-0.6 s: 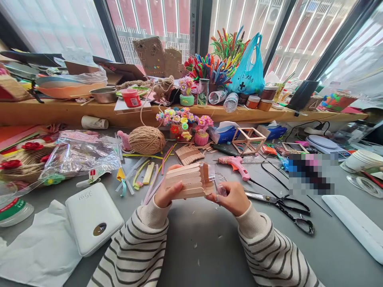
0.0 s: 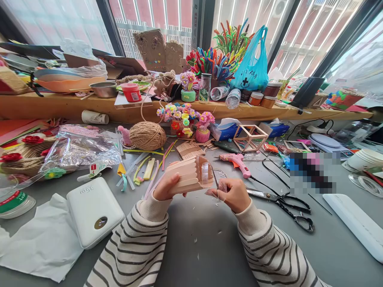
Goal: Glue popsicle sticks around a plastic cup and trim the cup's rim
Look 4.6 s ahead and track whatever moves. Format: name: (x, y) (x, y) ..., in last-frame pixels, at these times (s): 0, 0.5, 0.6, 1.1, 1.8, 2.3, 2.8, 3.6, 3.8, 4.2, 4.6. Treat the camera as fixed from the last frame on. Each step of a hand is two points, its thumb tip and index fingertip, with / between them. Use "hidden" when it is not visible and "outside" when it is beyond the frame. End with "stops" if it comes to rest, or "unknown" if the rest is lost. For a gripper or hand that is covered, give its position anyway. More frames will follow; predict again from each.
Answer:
plastic cup covered in popsicle sticks: (189, 175) (191, 178) (191, 177) (188, 169) (187, 171) (184, 169) (182, 173) (183, 173) (184, 175) stops
left hand: (181, 174)/(191, 162) (182, 176)/(192, 164) (181, 175)/(192, 164) (178, 183)/(182, 155) (178, 182)/(185, 163) (168, 178)/(181, 162) (165, 178)/(171, 162) (165, 175)/(174, 161) (168, 177)/(175, 161) (167, 176)/(175, 160) (170, 178)/(177, 162)

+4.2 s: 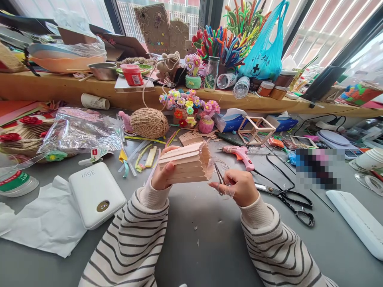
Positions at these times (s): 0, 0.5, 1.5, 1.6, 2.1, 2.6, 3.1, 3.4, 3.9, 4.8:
plastic cup covered in popsicle sticks: (186, 163) (187, 165) (187, 167) (187, 167) (186, 166) (186, 167) (184, 172) stops
small metal scissors: (221, 178) (220, 179) (220, 178) (220, 178) (220, 178) (219, 180) (218, 181) stops
left hand: (169, 164)/(177, 149) (172, 166)/(179, 150) (171, 166)/(180, 151) (171, 166)/(180, 150) (171, 162)/(181, 150) (168, 164)/(181, 150) (160, 167)/(178, 148) (165, 160)/(179, 150) (161, 158)/(178, 151) (165, 158)/(180, 152)
right hand: (209, 183)/(233, 188) (209, 184)/(229, 188) (210, 181)/(230, 190) (211, 181)/(230, 190) (210, 183)/(227, 190) (209, 184)/(225, 190) (209, 187)/(224, 191) (206, 188)/(220, 189) (205, 191)/(220, 192) (207, 192)/(222, 189)

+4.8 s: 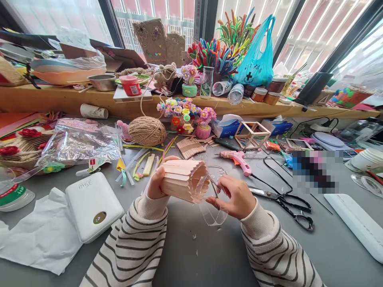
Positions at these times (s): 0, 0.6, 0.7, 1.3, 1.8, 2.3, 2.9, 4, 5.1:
plastic cup covered in popsicle sticks: (184, 180) (184, 175) (185, 174) (184, 173) (182, 176) (179, 171) (181, 174) (185, 173) (187, 179)
left hand: (162, 166)/(178, 159) (164, 161)/(177, 158) (164, 161)/(177, 158) (163, 160)/(176, 158) (160, 162)/(175, 158) (157, 159)/(171, 157) (160, 160)/(175, 158) (167, 159)/(178, 161) (170, 164)/(182, 162)
right hand: (205, 199)/(220, 195) (204, 190)/(218, 195) (204, 189)/(218, 196) (206, 186)/(221, 198) (201, 193)/(218, 198) (201, 195)/(218, 200) (201, 197)/(218, 201) (203, 189)/(220, 200) (205, 192)/(221, 199)

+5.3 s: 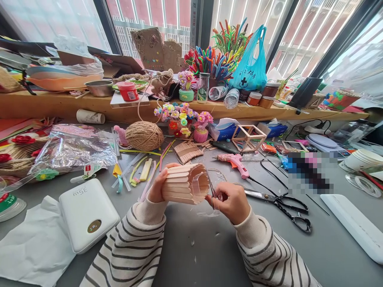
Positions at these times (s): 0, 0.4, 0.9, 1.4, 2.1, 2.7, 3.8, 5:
plastic cup covered in popsicle sticks: (185, 184) (185, 182) (187, 185) (186, 185) (186, 185) (188, 173) (182, 175) (182, 178)
left hand: (167, 168)/(181, 167) (167, 167)/(180, 166) (170, 168)/(183, 169) (170, 168)/(181, 168) (173, 165)/(185, 171) (175, 190)/(177, 157) (162, 186)/(167, 157) (163, 181)/(174, 162)
right hand: (205, 193)/(220, 203) (207, 189)/(219, 203) (208, 192)/(221, 202) (210, 189)/(222, 203) (209, 190)/(223, 203) (211, 187)/(224, 203) (209, 189)/(224, 201) (206, 196)/(222, 202)

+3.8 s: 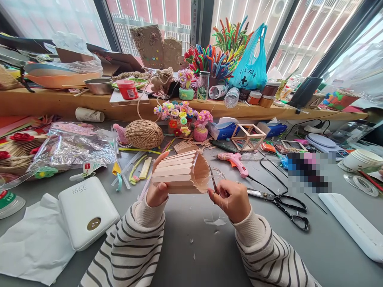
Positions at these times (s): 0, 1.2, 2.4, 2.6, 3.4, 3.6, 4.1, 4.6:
plastic cup covered in popsicle sticks: (181, 173) (182, 176) (184, 179) stops
left hand: (161, 185)/(167, 156) (163, 179)/(174, 161) (162, 179)/(176, 162) (163, 178)/(176, 162) (168, 180)/(179, 163) (167, 179)/(178, 162) (166, 179)/(178, 162) (165, 176)/(176, 163)
right hand: (208, 187)/(223, 200) (206, 194)/(221, 200) (206, 196)/(224, 201) (207, 195)/(225, 202) (207, 194)/(225, 202) (209, 191)/(226, 202) (207, 195)/(222, 199) (204, 198)/(219, 200)

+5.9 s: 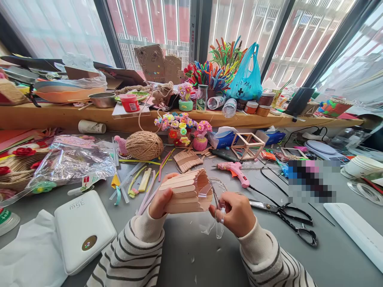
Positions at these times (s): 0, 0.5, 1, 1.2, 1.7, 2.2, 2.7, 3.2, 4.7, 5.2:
plastic cup covered in popsicle sticks: (187, 192) (187, 190) (187, 192) (188, 193) (187, 193) (187, 193) (189, 186) (186, 185) (191, 186) (191, 185)
left hand: (170, 188)/(180, 177) (170, 186)/(180, 177) (171, 189)/(181, 177) (171, 190)/(181, 178) (171, 188)/(182, 177) (171, 190)/(182, 176) (177, 199)/(178, 166) (175, 197)/(176, 171) (185, 196)/(182, 177) (184, 194)/(182, 175)
right hand: (208, 204)/(223, 213) (209, 202)/(228, 215) (207, 207)/(225, 214) (209, 206)/(226, 214) (210, 204)/(227, 216) (212, 203)/(227, 215) (212, 202)/(230, 216) (206, 206)/(226, 217) (208, 200)/(219, 215) (207, 199)/(220, 216)

